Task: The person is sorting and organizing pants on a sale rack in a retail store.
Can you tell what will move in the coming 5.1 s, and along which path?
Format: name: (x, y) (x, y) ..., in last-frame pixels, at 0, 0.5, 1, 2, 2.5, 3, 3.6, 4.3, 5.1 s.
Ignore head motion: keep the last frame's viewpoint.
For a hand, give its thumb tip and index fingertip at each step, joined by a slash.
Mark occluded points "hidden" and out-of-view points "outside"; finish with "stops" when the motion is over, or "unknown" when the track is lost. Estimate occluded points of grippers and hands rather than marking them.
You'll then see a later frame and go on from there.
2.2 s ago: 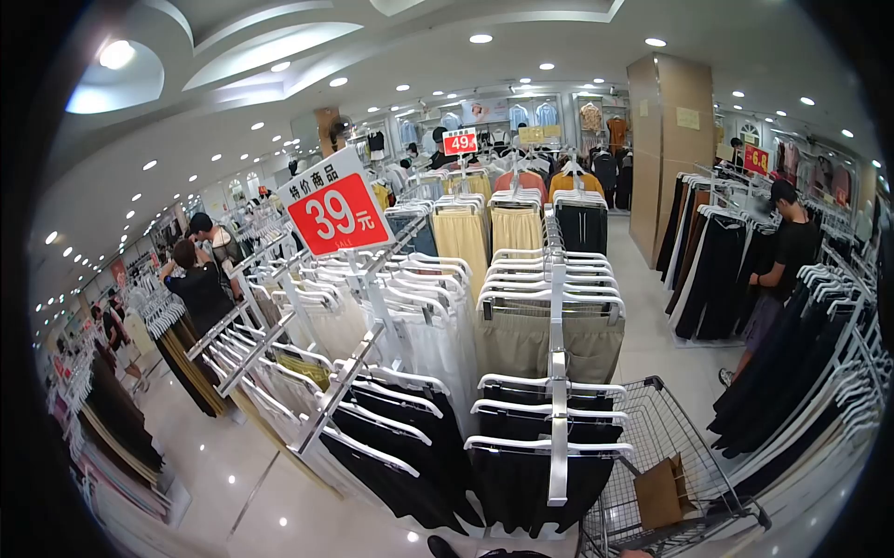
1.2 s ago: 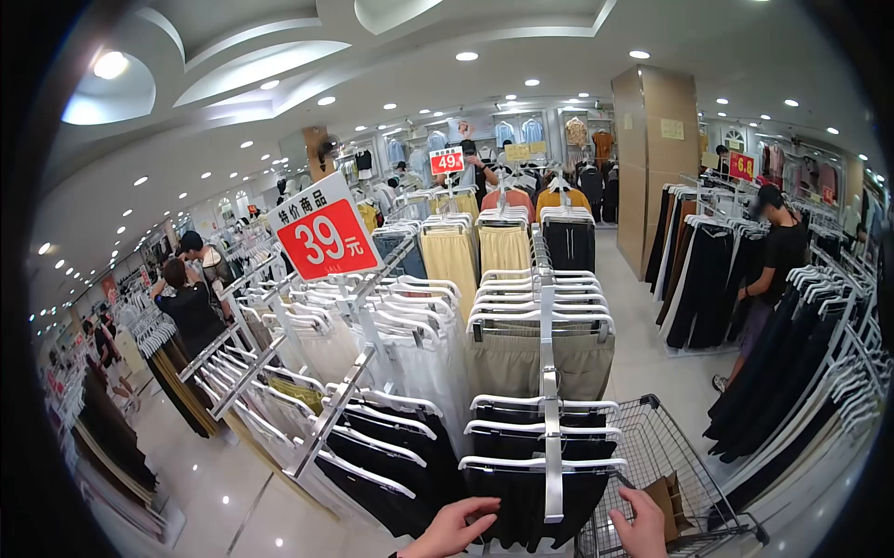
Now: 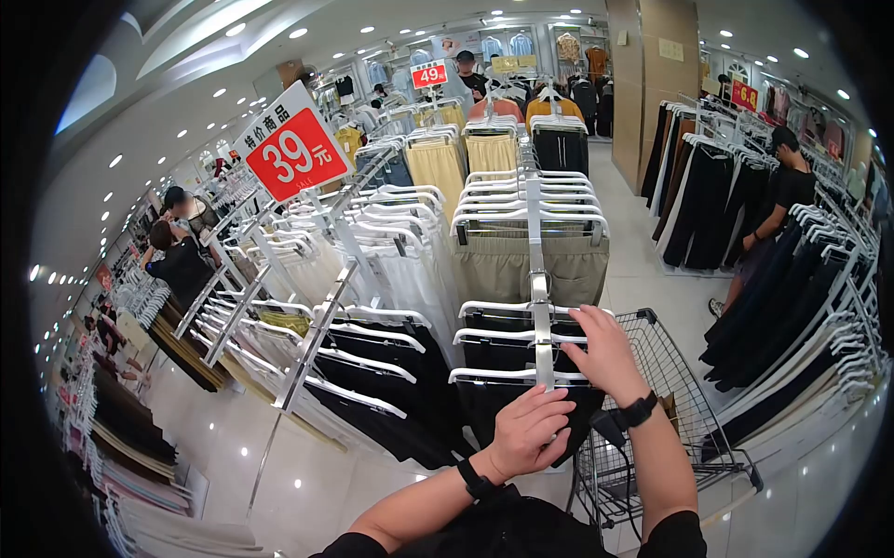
black pants on white clip hanger: (517, 322) (519, 319) (509, 351) (495, 399) (496, 390) (503, 385) (499, 393) (516, 343) (519, 327)
black pants on white clip hanger: (514, 356) (514, 356) (504, 363) (484, 406) (486, 398) (487, 399) (483, 401) stops
black pants on white clip hanger: (499, 399) (499, 399) (483, 387) (475, 420) (476, 417) (481, 422) (481, 434) stops
right hand: (566, 343)/(573, 308) (554, 339)/(559, 290) (557, 381)/(554, 361) (599, 426)/(592, 413) (601, 426)/(587, 409) (589, 423)/(579, 411) (596, 410)/(586, 399) (592, 309)/(591, 313) (615, 432)/(613, 422)

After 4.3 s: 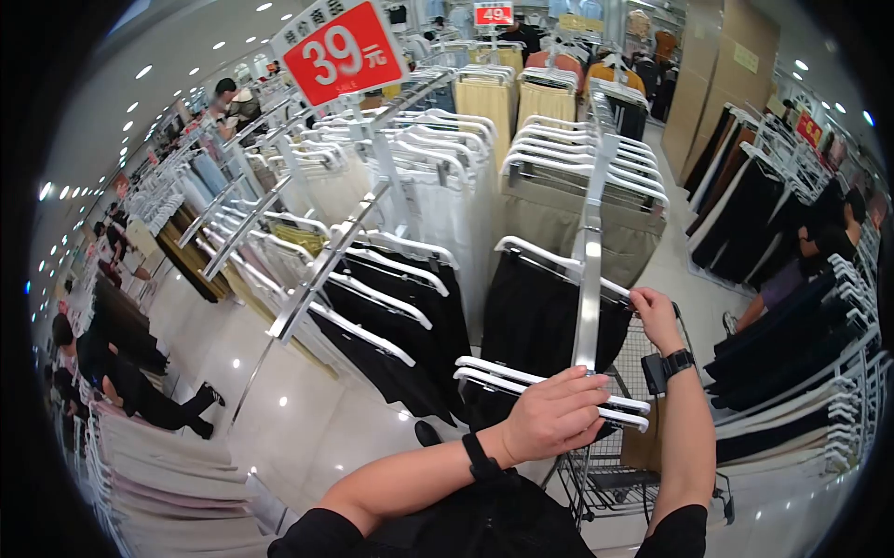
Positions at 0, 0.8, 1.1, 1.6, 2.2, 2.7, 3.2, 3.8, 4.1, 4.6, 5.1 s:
black pants on white clip hanger: (545, 307) (550, 283) stops
black pants on white clip hanger: (506, 378) (506, 378) (503, 367) (512, 377) (544, 355) (546, 331) (531, 305) stops
black pants on white clip hanger: (492, 407) (492, 407) (492, 407) (492, 407) (492, 407) (492, 407) (500, 406) (498, 398) (516, 381) (536, 358) (515, 359)
right hand: (632, 292)/(629, 295) (631, 431)/(629, 419) (633, 430)/(629, 421) (635, 409)/(632, 405) (637, 361)/(635, 360) (634, 324)/(631, 322) (611, 430)/(618, 404) (623, 417)/(624, 409) (625, 394)/(627, 386) (631, 356)/(635, 347) (606, 406)/(605, 385)

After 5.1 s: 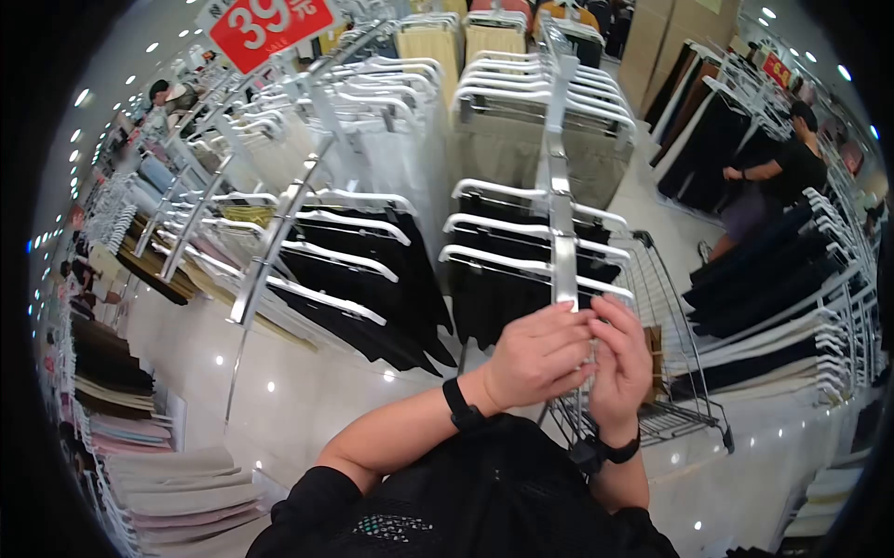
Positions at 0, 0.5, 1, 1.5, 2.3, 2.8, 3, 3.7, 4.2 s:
black shorts on white clip hanger: (360, 211) (360, 211) (360, 211) (360, 211) (360, 211) (360, 211) (360, 211) (389, 214) (366, 267)
black shorts on white clip hanger: (349, 239) (349, 239) (349, 239) (349, 239) (349, 239) (349, 239) (349, 239) (349, 239) (358, 278)
black shorts on white clip hanger: (335, 275) (335, 275) (335, 275) (335, 275) (335, 275) (335, 275) (335, 275) (335, 275) (352, 289)
left hand: (597, 368)/(602, 337) (354, 357)/(354, 352) (238, 281)/(243, 267) (250, 298)/(257, 277) (256, 294)/(258, 277) (253, 261)/(259, 253) (271, 231)/(273, 216) (324, 216)/(323, 214) (290, 274)/(287, 272)
right hand: (606, 345)/(603, 323) (558, 345)/(561, 337) (583, 331)/(583, 317) (597, 329)/(593, 311) (230, 331)/(230, 299) (234, 304)/(236, 301) stops

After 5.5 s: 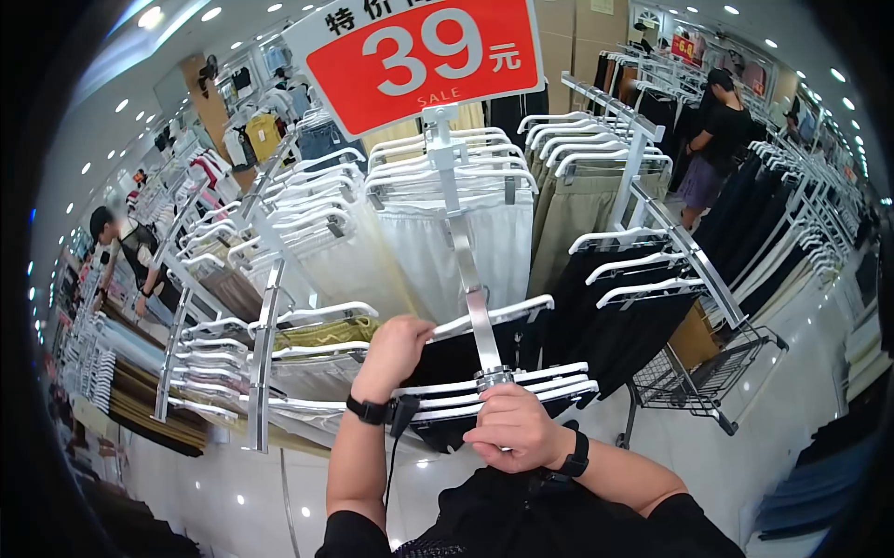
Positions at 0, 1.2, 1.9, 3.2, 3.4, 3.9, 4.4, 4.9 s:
black shorts on white clip hanger: (461, 349) (455, 309) stops
black shorts on white clip hanger: (454, 389) (459, 396) (460, 383) (452, 341) stops
black shorts on white clip hanger: (454, 403) (454, 403) (454, 403) (454, 403) (460, 392) (463, 396) (464, 376) (465, 366)
left hand: (428, 324)/(429, 321) (441, 410)/(439, 390) (431, 381)/(435, 371) (436, 363)/(434, 350) (448, 387)/(445, 376) (451, 396)/(449, 389) (442, 372)/(439, 368) (440, 359)/(438, 355)

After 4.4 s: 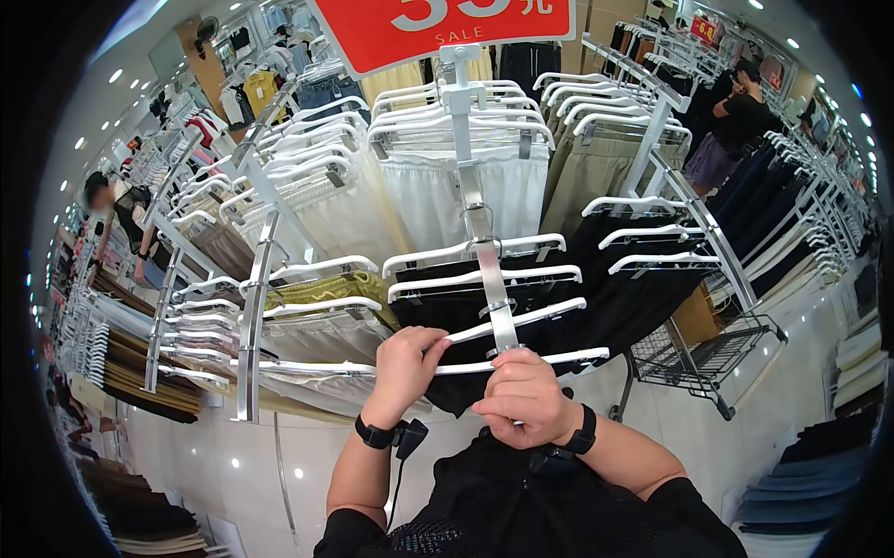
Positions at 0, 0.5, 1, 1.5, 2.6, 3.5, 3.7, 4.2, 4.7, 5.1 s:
black shorts on white clip hanger: (465, 389) (465, 389) (465, 389) (465, 389) (465, 389) (465, 406) (464, 407) (464, 405) (463, 399) (465, 396)
left hand: (447, 336)/(443, 331) (445, 322)/(442, 317) (448, 322)/(444, 319) (447, 322)/(443, 318) (443, 342)/(441, 329) (464, 366)/(454, 355) (465, 367)/(454, 360) (468, 379)/(451, 371) (465, 372)/(450, 366) (465, 370)/(451, 364)

